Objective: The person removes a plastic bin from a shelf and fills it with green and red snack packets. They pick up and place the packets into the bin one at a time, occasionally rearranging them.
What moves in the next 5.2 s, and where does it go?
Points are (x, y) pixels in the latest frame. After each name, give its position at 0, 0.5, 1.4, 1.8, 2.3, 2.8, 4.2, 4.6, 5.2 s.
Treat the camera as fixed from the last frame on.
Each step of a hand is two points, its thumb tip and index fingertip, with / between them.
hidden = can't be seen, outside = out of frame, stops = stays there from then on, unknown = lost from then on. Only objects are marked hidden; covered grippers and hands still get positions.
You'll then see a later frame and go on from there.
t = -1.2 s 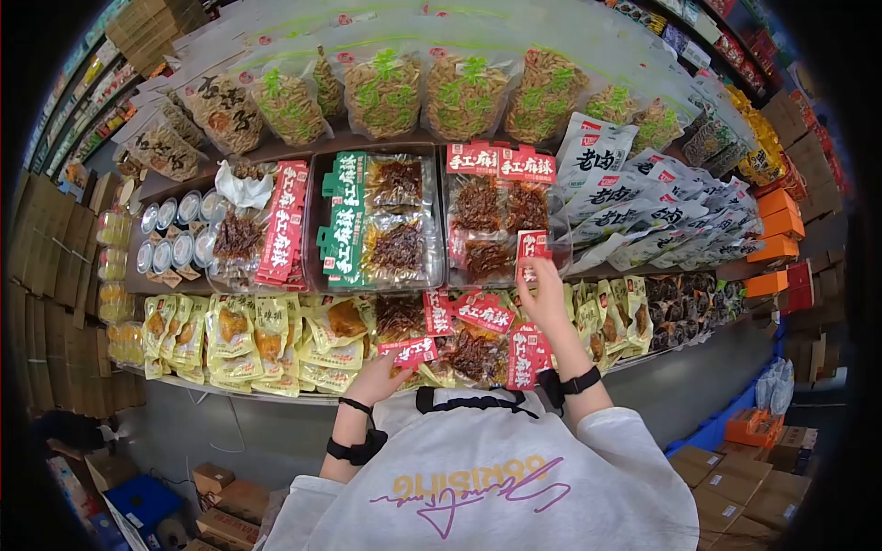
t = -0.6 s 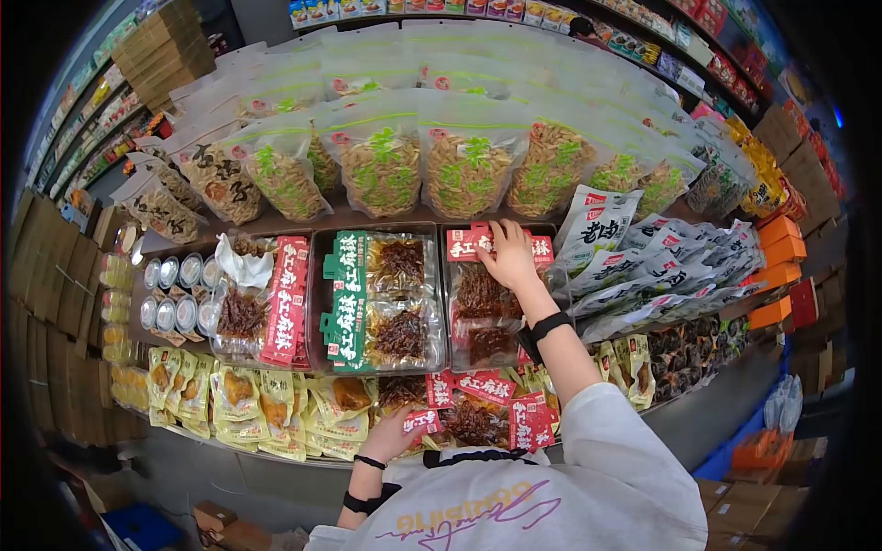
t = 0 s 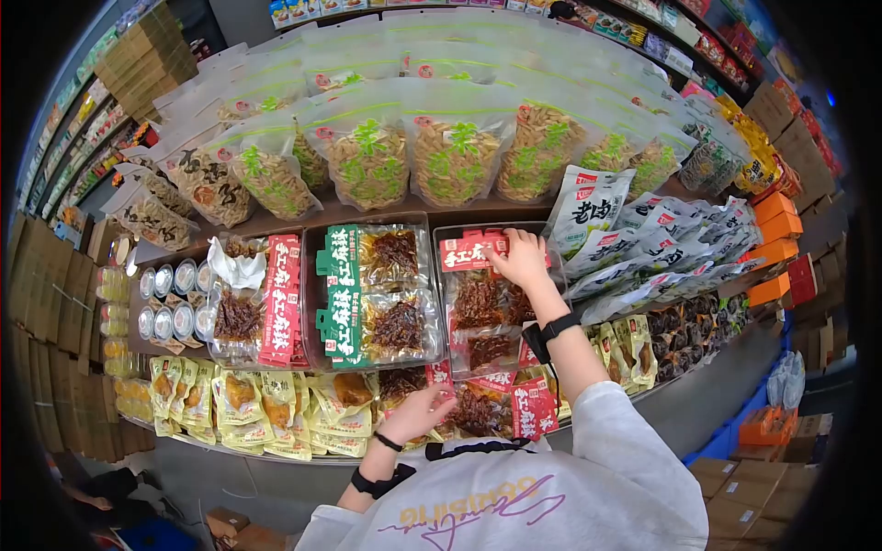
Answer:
pair of red snack packets: (489, 282) (491, 315) (630, 414) (600, 381) (582, 375) (606, 381) (592, 387) stops
red snack packet: (493, 353) (493, 353) (493, 353) (493, 353) (515, 323) (507, 325) (456, 413) (461, 416) (463, 423)
clear bag of red snack packets: hidden (476, 270) (476, 270) (476, 270) (476, 270) (476, 270) (476, 270) (476, 270) (486, 285)
left hand: (455, 404)/(451, 394) (501, 408)/(500, 374) (498, 340)/(501, 306) (505, 316)/(512, 259) (512, 331)/(511, 323) (504, 354)/(504, 321) (445, 415)/(429, 403) (449, 418)/(439, 388) (425, 449)/(410, 424)
right hand: (488, 250)/(509, 230) (504, 311)/(490, 272) (650, 428)/(655, 421) (613, 397)/(620, 390) (603, 392)/(608, 390) (619, 392)/(623, 385) (592, 342)/(593, 327) (604, 373)/(602, 362) (501, 346)/(495, 326)

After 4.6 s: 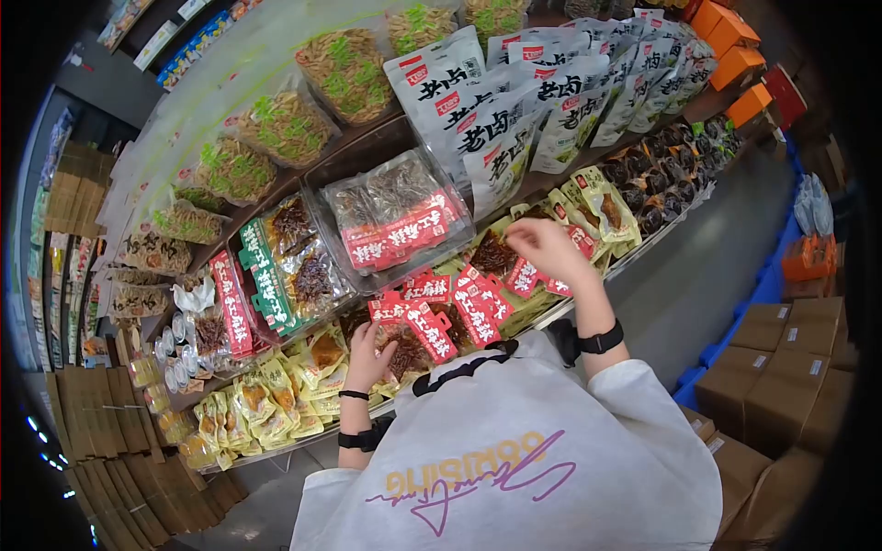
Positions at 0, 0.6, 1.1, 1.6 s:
clear bag of red snack packets: (390, 211) (389, 210) (378, 210) (324, 229)
left hand: (392, 345)/(373, 320) (375, 383)/(359, 363) (368, 369)/(351, 353) (349, 314)/(308, 294)
right hand: (513, 242)/(510, 231) (423, 257)/(408, 241) (406, 248)/(405, 242) (355, 197)/(377, 199)

